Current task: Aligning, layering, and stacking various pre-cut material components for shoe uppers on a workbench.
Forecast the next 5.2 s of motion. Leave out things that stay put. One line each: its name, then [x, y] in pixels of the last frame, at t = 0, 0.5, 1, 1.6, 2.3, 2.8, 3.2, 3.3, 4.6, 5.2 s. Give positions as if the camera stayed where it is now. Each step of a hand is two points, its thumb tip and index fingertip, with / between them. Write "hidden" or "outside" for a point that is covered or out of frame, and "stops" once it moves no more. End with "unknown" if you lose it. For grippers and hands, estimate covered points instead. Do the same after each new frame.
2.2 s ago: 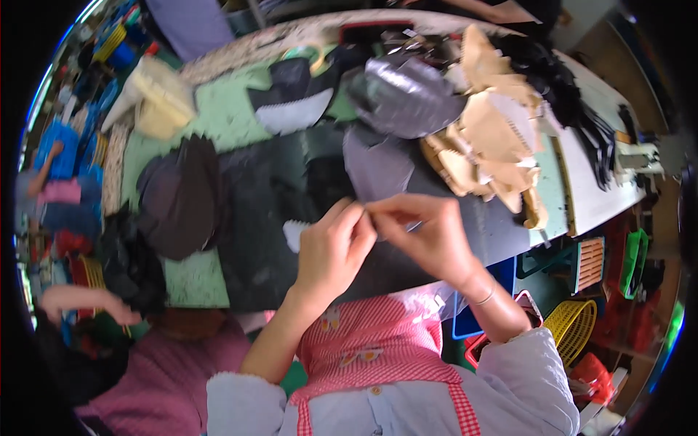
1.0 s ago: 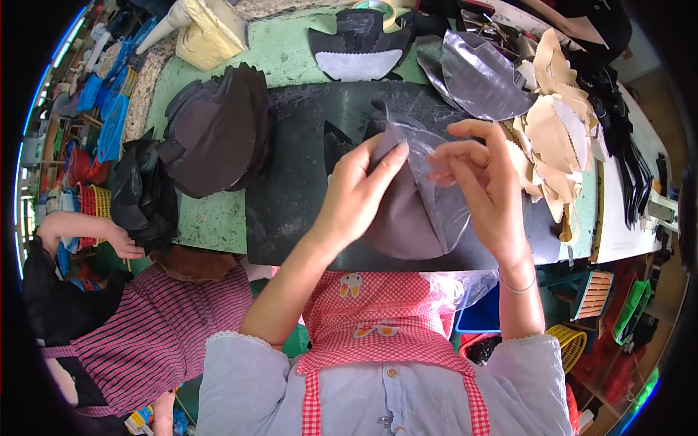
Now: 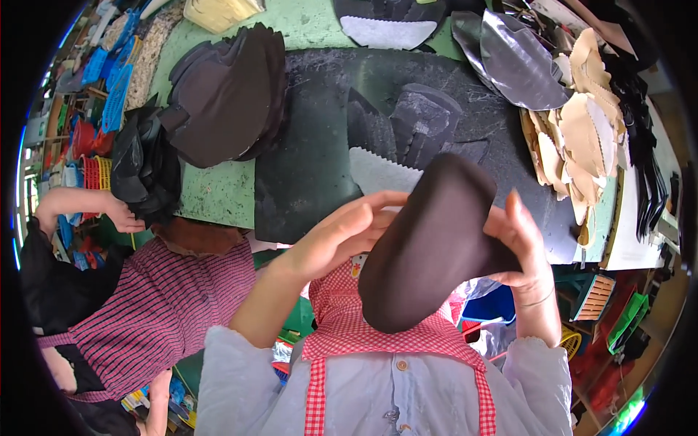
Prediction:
brown fabric lining piece: [434, 245] [403, 191] [404, 164] [424, 160] [424, 163] [414, 163] [223, 102] stops
black shoe upper with white toe patch: [409, 136] [409, 136] [409, 136] [409, 136] [409, 136] [433, 107] hidden hidden hidden hidden
black shoe upper with white toe patch: [389, 17] [389, 17] [389, 17] [389, 17] [389, 17] [389, 17] [389, 17] [396, 11] [399, 142] [399, 142]
brown fabric lining piece: [519, 62] [519, 62] [519, 62] [519, 62] [519, 62] [519, 62] [521, 62] [514, 54] [474, 148] [480, 152]
left hand: [365, 198]/[406, 203] [353, 142]/[334, 108] [351, 120]/[342, 65] [441, 213]/[435, 136] [415, 161]/[427, 104] [431, 110]/[422, 87] [293, 31]/[270, 4] [404, 37]/outside [459, 188]/[455, 190] [461, 197]/[456, 204]
right hand: [502, 205]/[454, 196] [435, 173]/[444, 167] [434, 140]/[451, 133] [464, 150]/[472, 140] [438, 218]/[467, 150] [400, 271]/[386, 225] [512, 105]/[519, 85] [507, 94]/[510, 86] [470, 192]/[467, 176] [481, 208]/[475, 189]

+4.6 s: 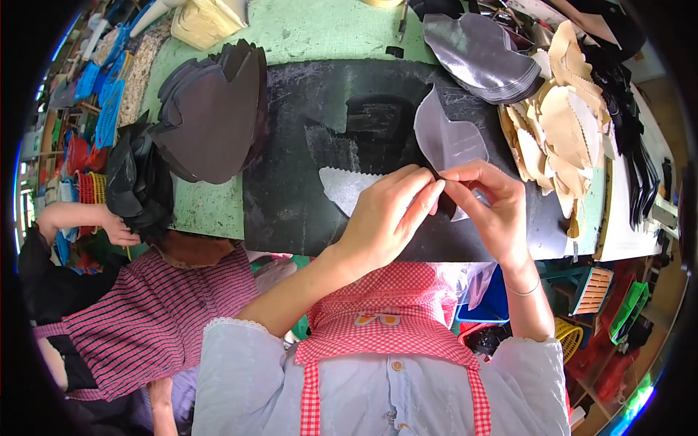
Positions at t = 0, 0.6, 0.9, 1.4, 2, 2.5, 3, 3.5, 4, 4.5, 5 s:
brown fabric lining piece: [449, 147] [456, 151] [459, 152] [468, 168] [451, 182] [448, 211] [433, 184] [444, 216] [380, 229] [370, 166] [383, 161]
clear backing film: hidden hidden hidden [454, 195] [480, 166] [460, 169] [509, 178] hidden hidden hidden hidden
left hand: [434, 187]/[432, 190] [437, 196]/[435, 204] [434, 197]/[437, 198] [429, 199]/[425, 218] [429, 188]/[431, 187] [442, 163]/[437, 170] [381, 127]/[403, 129] [437, 269]/[423, 253] [336, 201]/[329, 203] [316, 138]/[304, 142] [390, 193]/[391, 151]
right hand: [447, 190]/[442, 176] [459, 206]/[451, 187] [459, 207]/[450, 189] [461, 192]/[458, 189] [494, 136]/[492, 155] [470, 154]/[465, 138] [548, 158]/[530, 175] [501, 178]/[435, 193] [424, 209]/[431, 210] [411, 139]/[420, 136] [418, 143]/[424, 129]

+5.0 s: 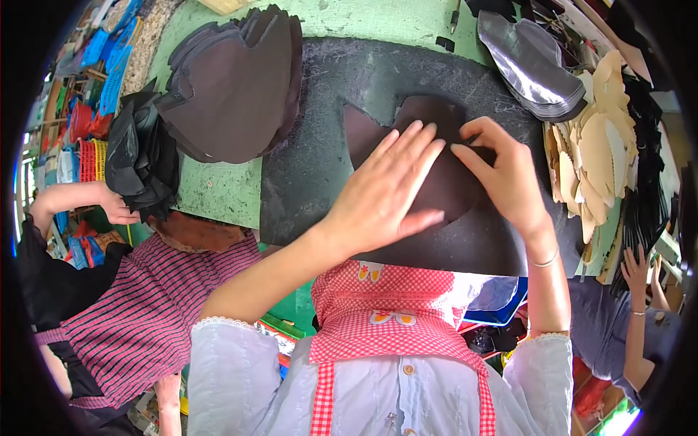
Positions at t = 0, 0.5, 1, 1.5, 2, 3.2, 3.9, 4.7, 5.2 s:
brown fabric lining piece: [425, 163] [438, 184] [436, 169] [424, 162] [303, 55] hidden hidden hidden hidden
stack of brown lined shoe uppers: [231, 87] [231, 87] [231, 87] [231, 87] [223, 100] [313, 97] [363, 139] [427, 84] [410, 186]
left hand: [431, 199]/[440, 157] [431, 198]/[461, 155] [416, 173]/[429, 118] [411, 197]/[387, 109] [181, 158]/[191, 142] [240, 112]/[252, 59] [302, 167]/[232, 80] [366, 109]/outside [386, 129]/[391, 89]
right hand: [466, 151]/[473, 136] [478, 170]/[498, 139] [397, 309]/[392, 253] [459, 172]/[495, 142] [365, 37]/[383, 11] [378, 150]/[420, 54] [426, 171]/[443, 75] [397, 134]/[449, 34] [586, 225]/[587, 210]

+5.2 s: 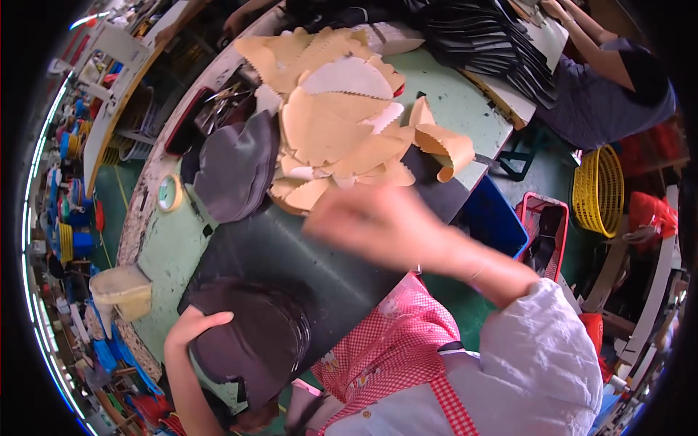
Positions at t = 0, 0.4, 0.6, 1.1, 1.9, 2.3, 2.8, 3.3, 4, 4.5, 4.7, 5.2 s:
stack of brown lined shoe uppers: [249, 340] [261, 329] [261, 329] [261, 329] [261, 329] [266, 340] [322, 353] [347, 369] [346, 377] [341, 382] [327, 382] [294, 331]
pile of tan toe reinforcement pieces: [333, 114] [333, 114] [328, 100] [295, 70] [325, 100] stops
curled tan backing paper scraps: [443, 145] [465, 164] [487, 189] [487, 189] hidden hidden hidden hidden hidden hidden hidden hidden
white rubber band: hidden hidden hidden hidden [290, 221] [294, 297] [370, 310] [360, 328] [309, 359] [328, 368] [342, 378] [312, 319]
left hand: [229, 319]/[221, 287] [310, 221]/[331, 150] [314, 171]/[339, 122] [252, 115]/[241, 91] [182, 327]/[185, 309] [244, 345]/[230, 306] [285, 366]/[283, 324] [354, 338]/[369, 318] [270, 366]/[268, 367] [328, 391]/[332, 351] [314, 391]/[308, 354] [278, 342]/[278, 310]
right hand: [333, 225]/[329, 207] [479, 181]/[479, 176] [442, 142]/[436, 140] [384, 104]/[382, 96] [285, 226]/[260, 216] [264, 337]/[273, 273] [330, 357]/[318, 314] [335, 360]/[318, 340] [373, 383]/[326, 334] [353, 392]/[327, 339] [382, 402]/[350, 339] [370, 332]/[344, 278]

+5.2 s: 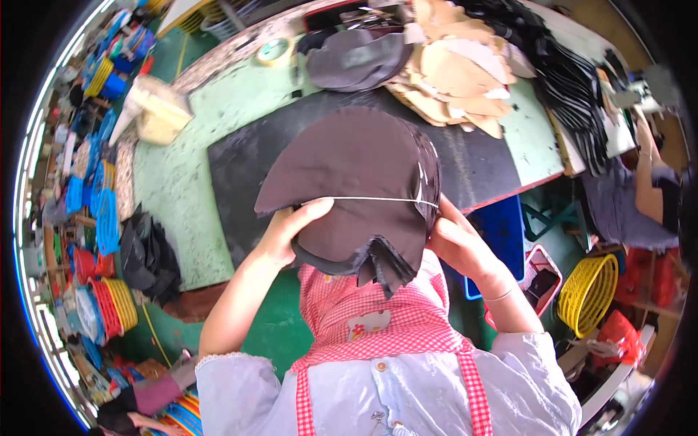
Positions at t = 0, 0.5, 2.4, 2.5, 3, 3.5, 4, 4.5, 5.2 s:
stack of brown lined shoe uppers: [354, 196] [403, 168] [408, 158] [408, 147] [392, 169] [455, 156] [572, 142] [545, 121] [537, 112]
white rubber band: [371, 199] [422, 174] [431, 155] [423, 144] [404, 164] [467, 149] hidden hidden hidden
left hand: [324, 204]/[330, 185] [387, 166]/[380, 155] [422, 197]/[417, 114] [421, 200]/[393, 112] [339, 163]/[314, 133] [439, 183]/[395, 108] [424, 168]/[434, 151] [221, 206]/[221, 194] [143, 276]/[154, 274]
right hand: [435, 221]/[413, 183] [459, 182]/[474, 143] [518, 111]/[528, 56] [427, 152]/[446, 87] [451, 150]/[457, 134] [509, 144]/[502, 119] [600, 157]/[588, 146] [595, 144]/[589, 143] [525, 120]/[525, 104]

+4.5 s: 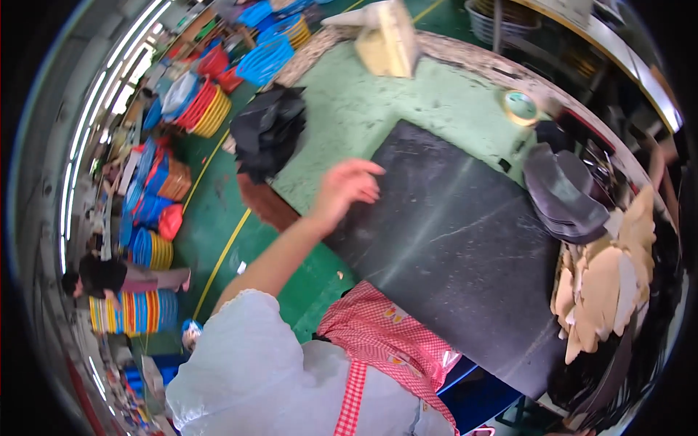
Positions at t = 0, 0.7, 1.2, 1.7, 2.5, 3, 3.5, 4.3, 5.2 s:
pile of black shoe uppers: [268, 131] [270, 136] [290, 109] [522, 152] stops
black shoe upper: hidden hidden hidden hidden [465, 279] [458, 298] stops
white serrated toe reinforcement piece: hidden hidden hidden hidden hidden [513, 333] [536, 297] [480, 338] [477, 284]
tan backing paper: hidden hidden hidden hidden hidden hidden hidden [521, 349] [543, 357]
left hand: [367, 180]/[377, 171] [249, 134]/[259, 140] [253, 111]/[266, 109] [513, 127]/[517, 88] [442, 323]/[475, 297] [507, 303]/[510, 296] [502, 309]/[481, 323] [467, 329]/[471, 317] [468, 264]/[453, 260]
right hand: [592, 430]/[592, 423] [585, 383]/[598, 374] [571, 332]/[577, 323] [570, 304]/[600, 294] [573, 286]/[600, 285] [524, 322]/[526, 316] [508, 327]/[520, 315] [546, 354]/[540, 356] [487, 307]/[487, 316]

